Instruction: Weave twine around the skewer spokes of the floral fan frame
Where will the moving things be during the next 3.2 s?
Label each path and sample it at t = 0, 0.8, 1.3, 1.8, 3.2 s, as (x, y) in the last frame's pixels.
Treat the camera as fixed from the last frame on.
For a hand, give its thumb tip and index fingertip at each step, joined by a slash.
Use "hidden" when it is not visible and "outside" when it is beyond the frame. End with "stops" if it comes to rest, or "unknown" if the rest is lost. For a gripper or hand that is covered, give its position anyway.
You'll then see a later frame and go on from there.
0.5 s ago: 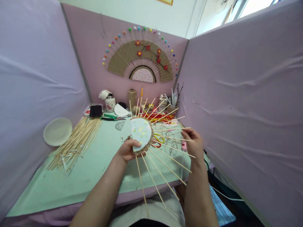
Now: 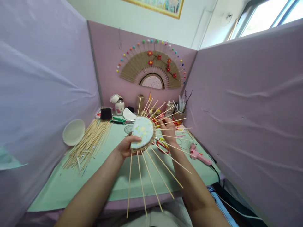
floral fan frame with skewer spokes: (143, 132) (145, 139) (141, 135) (143, 137) (147, 141)
strand of jute twine: (166, 131) (166, 140) (167, 140) (175, 143) (166, 137)
left hand: (141, 140)/(150, 136) (140, 150)/(152, 139) (138, 145)/(148, 134) (139, 147)/(150, 137) (139, 150)/(154, 139)
right hand: (159, 119)/(158, 122) (171, 132)/(171, 134) (174, 137)/(175, 137) (191, 136)/(194, 136) (169, 129)/(170, 130)

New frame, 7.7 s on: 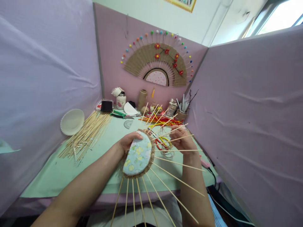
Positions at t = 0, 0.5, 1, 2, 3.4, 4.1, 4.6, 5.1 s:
floral fan frame with skewer spokes: (139, 155) (139, 155) (141, 156) (144, 156) (144, 157) (145, 156) stops
strand of jute twine: (165, 140) (164, 132) (158, 132) (162, 131) (162, 131) (161, 135) (160, 131) (161, 131)
left hand: (142, 139)/(150, 136) (143, 140)/(151, 136) (146, 140)/(150, 142) (150, 142)/(153, 142) (151, 143)/(153, 143) (152, 140)/(152, 137) (152, 136)/(154, 135) (153, 137)/(155, 135)
right hand: (172, 131)/(172, 128) (170, 113)/(173, 112) (134, 117)/(136, 118) (167, 113)/(168, 115) (169, 111)/(172, 110) (140, 121)/(142, 118) (152, 119)/(154, 116) (165, 110)/(166, 110)

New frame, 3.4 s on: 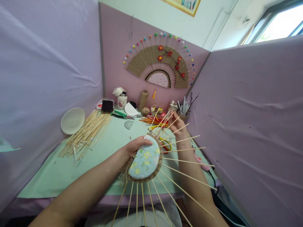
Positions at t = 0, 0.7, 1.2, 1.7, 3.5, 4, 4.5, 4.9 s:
floral fan frame with skewer spokes: (146, 158) (147, 157) (148, 158) (148, 159) (149, 157) (150, 157) (147, 155) (143, 146)
strand of jute twine: (163, 133) (162, 136) (161, 132) (163, 132) (163, 135) (167, 132) (168, 133) (165, 143)
left hand: (153, 144)/(154, 144) (154, 142)/(153, 139) (154, 138)/(156, 136) (155, 139)/(157, 136) (155, 135)/(151, 132) (155, 135)/(151, 132) (152, 133)/(149, 130) (145, 127)/(142, 121)
right hand: (171, 113)/(174, 112) (141, 122)/(144, 119) (153, 120)/(155, 117) (167, 112)/(167, 111) (166, 127)/(165, 125) (174, 113)/(176, 111) (179, 119)/(181, 117) (172, 143)/(170, 142)

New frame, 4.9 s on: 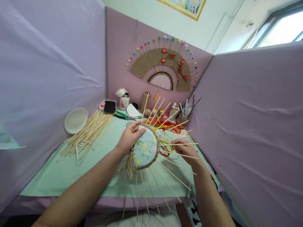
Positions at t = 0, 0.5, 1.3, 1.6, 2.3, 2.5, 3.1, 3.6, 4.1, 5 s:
floral fan frame with skewer spokes: (145, 148) (144, 158) (142, 159) (143, 160) (142, 159) (142, 159) (140, 162) (139, 161) (140, 160) (139, 154)
strand of jute twine: (167, 145) (168, 147) (170, 149) (170, 141) (170, 147) (167, 153) (162, 160) (164, 157) (165, 156) (170, 144)
left hand: (147, 129)/(145, 123) (149, 140)/(152, 133) (149, 141)/(151, 138) (150, 142)/(152, 139) (148, 141)/(151, 138) (148, 141)/(150, 137) (147, 150)/(153, 144) (148, 148)/(152, 143) (149, 147)/(152, 138) (147, 138)/(147, 132)
right hand: (174, 146)/(172, 144) (177, 149)/(176, 148) (177, 149)/(177, 147) (181, 129)/(181, 125) (179, 141)/(178, 141) (172, 160)/(173, 163) (163, 170)/(167, 175) (165, 169)/(169, 173) (169, 167)/(173, 171) (187, 140)/(189, 146)

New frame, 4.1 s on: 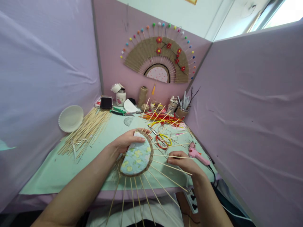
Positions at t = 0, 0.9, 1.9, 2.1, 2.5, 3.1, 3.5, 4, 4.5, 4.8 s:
floral fan frame with skewer spokes: (137, 155) (137, 149) (139, 147) (140, 146) (147, 156) (147, 157) (147, 157) (146, 156) (142, 144) (140, 139)
strand of jute twine: (163, 149) (168, 138) (158, 139) (159, 139) (164, 142) (167, 144) (169, 147) (177, 138) (169, 144) (164, 143)
left hand: (146, 141)/(149, 132) (143, 133)/(143, 127) (142, 130)/(144, 127) (143, 129)/(144, 127) (149, 138)/(152, 135) (148, 142)/(154, 136) (147, 145)/(152, 140) (147, 144)/(152, 142) (139, 131)/(143, 130) (137, 127)/(140, 117)
right hand: (167, 160)/(171, 164) (184, 132)/(186, 138) (150, 145)/(148, 136) (151, 142)/(149, 138) (158, 148)/(157, 146) (162, 149)/(159, 150) (176, 143)/(179, 150) (201, 129)/(199, 130) (175, 140)/(174, 139) (158, 152)/(159, 156)

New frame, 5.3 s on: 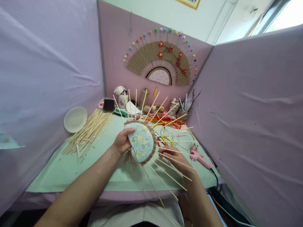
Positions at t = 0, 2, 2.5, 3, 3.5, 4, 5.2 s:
floral fan frame with skewer spokes: (141, 142) (162, 131) (156, 131) (137, 129) (135, 128) (135, 128) (132, 124)
strand of jute twine: (166, 144) (175, 146) (175, 146) (169, 143) (163, 140) (160, 142) (152, 141)
left hand: (137, 129)/(140, 116) (158, 150)/(156, 152) unknown
right hand: (161, 153)/(159, 153) (162, 140)/(171, 131) (150, 145)/(162, 133) unknown

